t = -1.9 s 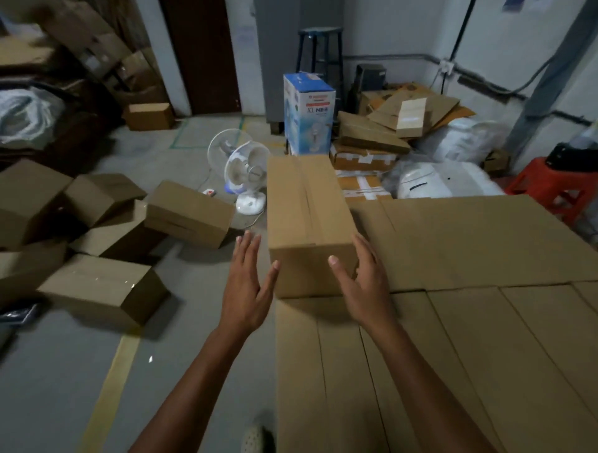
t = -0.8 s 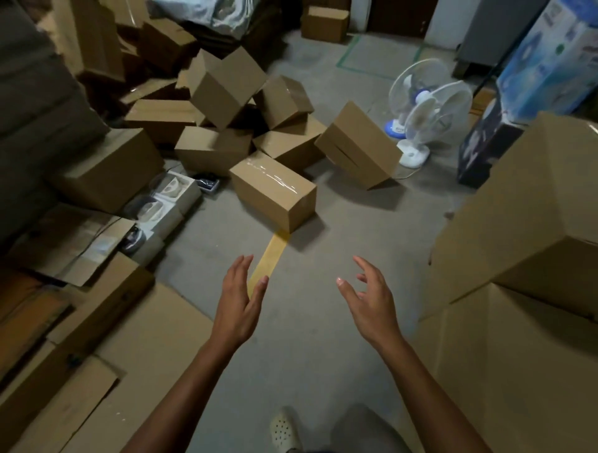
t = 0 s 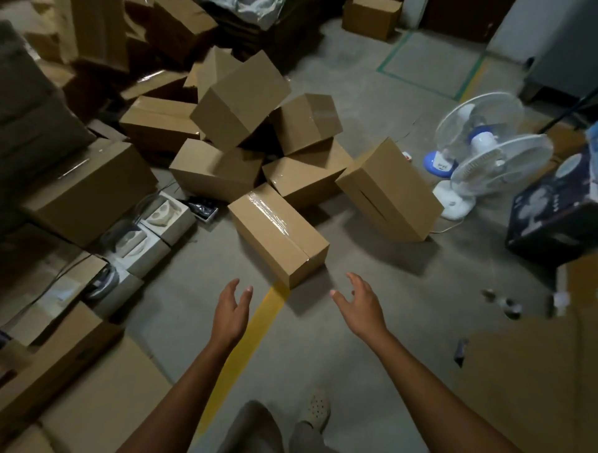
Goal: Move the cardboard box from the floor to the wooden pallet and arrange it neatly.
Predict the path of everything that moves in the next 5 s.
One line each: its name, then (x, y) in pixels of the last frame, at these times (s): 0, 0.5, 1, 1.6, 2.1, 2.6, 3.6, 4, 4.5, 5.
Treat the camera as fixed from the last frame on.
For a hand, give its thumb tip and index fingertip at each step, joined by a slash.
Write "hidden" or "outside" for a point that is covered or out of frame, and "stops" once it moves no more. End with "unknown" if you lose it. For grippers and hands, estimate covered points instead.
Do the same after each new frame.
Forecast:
taped brown cardboard box: (278, 234) (278, 234) (276, 232) (276, 232) (306, 258) (301, 265) (255, 445) outside hidden hidden
left hand: (248, 291)/(238, 283) (243, 250)/(246, 259) (275, 263)/(277, 267) (274, 248)/(281, 248) (245, 206)/(252, 205) (212, 164)/(244, 184) (142, 438)/(174, 443) outside unknown
right hand: (332, 295)/(348, 276) (321, 238)/(331, 236) (321, 240)/(325, 238) (316, 237)/(320, 233) (304, 189)/(315, 181) (313, 184)/(336, 171) outside unknown

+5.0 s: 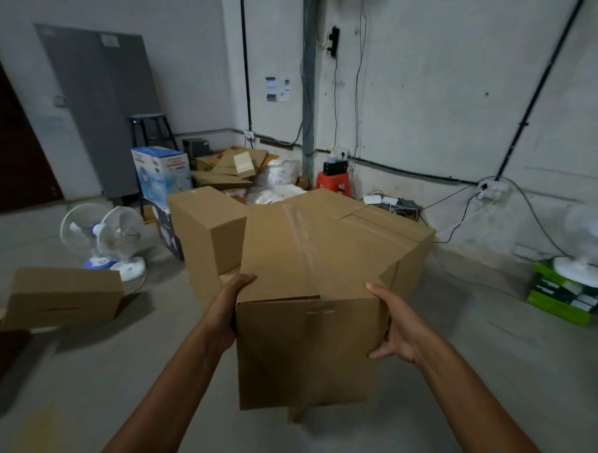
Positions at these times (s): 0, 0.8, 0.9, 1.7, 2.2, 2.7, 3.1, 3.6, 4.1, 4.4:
taped brown cardboard box: (310, 304) (330, 234) (331, 229) (303, 216) (286, 220) (265, 220) (260, 217) stops
left hand: (253, 277)/(265, 277) (314, 209)/(315, 210) (319, 205)/(321, 206) (298, 194)/(298, 197) (276, 200)/(282, 202) (269, 212)/(269, 215) (267, 213)/(260, 198) (265, 224)/(249, 209) stops
right hand: (366, 288)/(359, 299) (373, 202)/(373, 209) (374, 196)/(374, 205) (338, 180)/(337, 186) (320, 186)/(319, 192) (301, 196)/(301, 195) (292, 209)/(290, 198) (287, 210)/(281, 194) stops

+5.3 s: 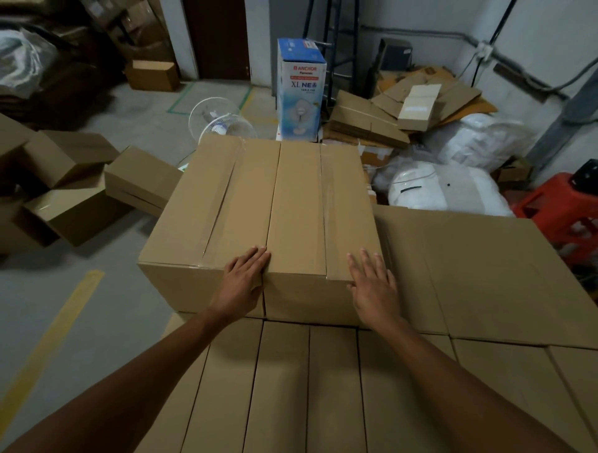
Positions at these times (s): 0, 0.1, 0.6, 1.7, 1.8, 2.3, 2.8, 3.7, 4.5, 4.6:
left hand: (260, 286)/(264, 249) (261, 287)/(266, 248) (264, 278)/(267, 234) unknown
right hand: (351, 281)/(351, 250) (352, 282)/(353, 250) (334, 273)/(354, 238) unknown

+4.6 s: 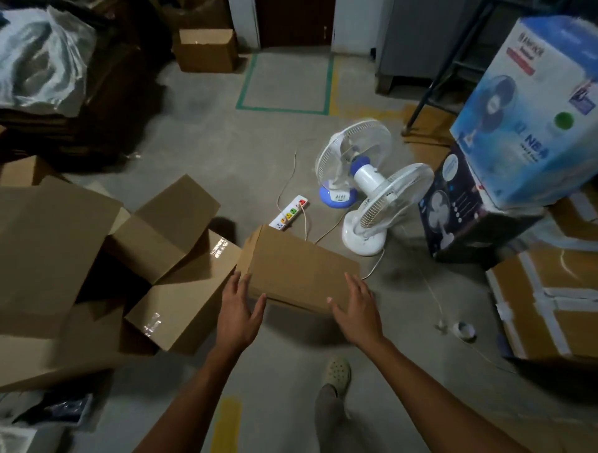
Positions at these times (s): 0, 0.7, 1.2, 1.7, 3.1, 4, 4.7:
plain brown cardboard box: (297, 270) (297, 270) (292, 279) (286, 245) (314, 316) outside hidden
left hand: (263, 298)/(245, 276) (231, 272)/(234, 275) (237, 272)/(246, 283) (249, 234)/(253, 243) (178, 169)/(176, 183) unknown
right hand: (328, 305)/(347, 279) (281, 247)/(289, 233) (271, 232)/(281, 222) (311, 221)/(320, 219) outside unknown

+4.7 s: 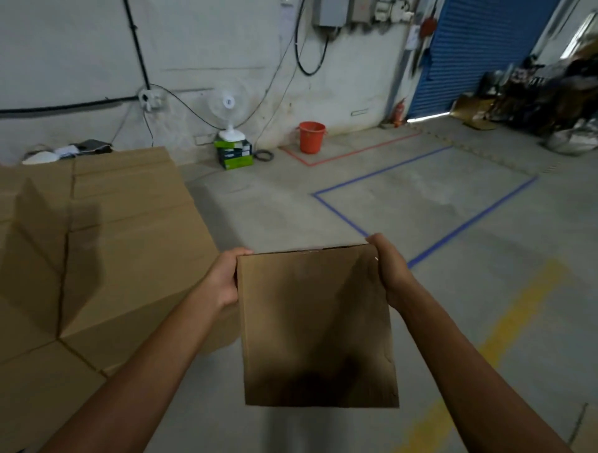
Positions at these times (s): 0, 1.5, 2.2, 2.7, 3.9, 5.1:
plain brown cardboard box: (316, 327) (209, 129) (153, 144) (109, 150) outside outside
left hand: (251, 259)/(261, 264) (206, 121)/(194, 127) (149, 124)/(139, 134) (113, 128)/(103, 149) (54, 170)/(26, 167) (31, 174)/outside
right hand: (364, 246)/(360, 258) (244, 114)/(242, 117) (167, 110)/(166, 121) (123, 117)/(121, 125) (37, 152)/(19, 151) (36, 166)/(4, 157)

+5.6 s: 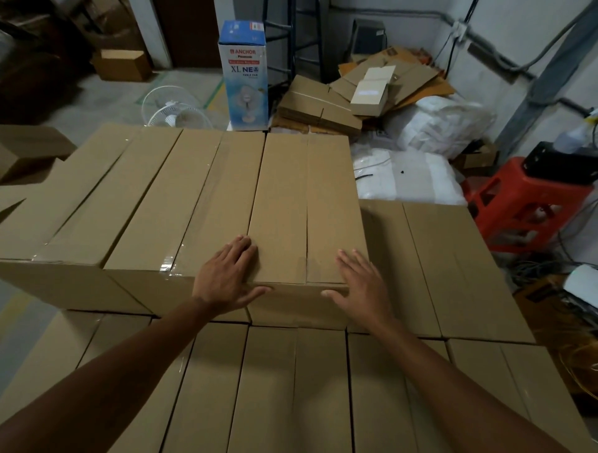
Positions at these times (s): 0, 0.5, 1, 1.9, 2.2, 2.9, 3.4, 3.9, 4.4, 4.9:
left hand: (270, 286)/(250, 248) (271, 283)/(250, 251) (271, 281)/(251, 247) (267, 287)/(251, 240) (244, 313)/(226, 249) unknown
right hand: (323, 288)/(336, 252) (320, 266)/(361, 238) (312, 296)/(330, 250) (309, 284)/(328, 245) (296, 294)/(338, 240) unknown

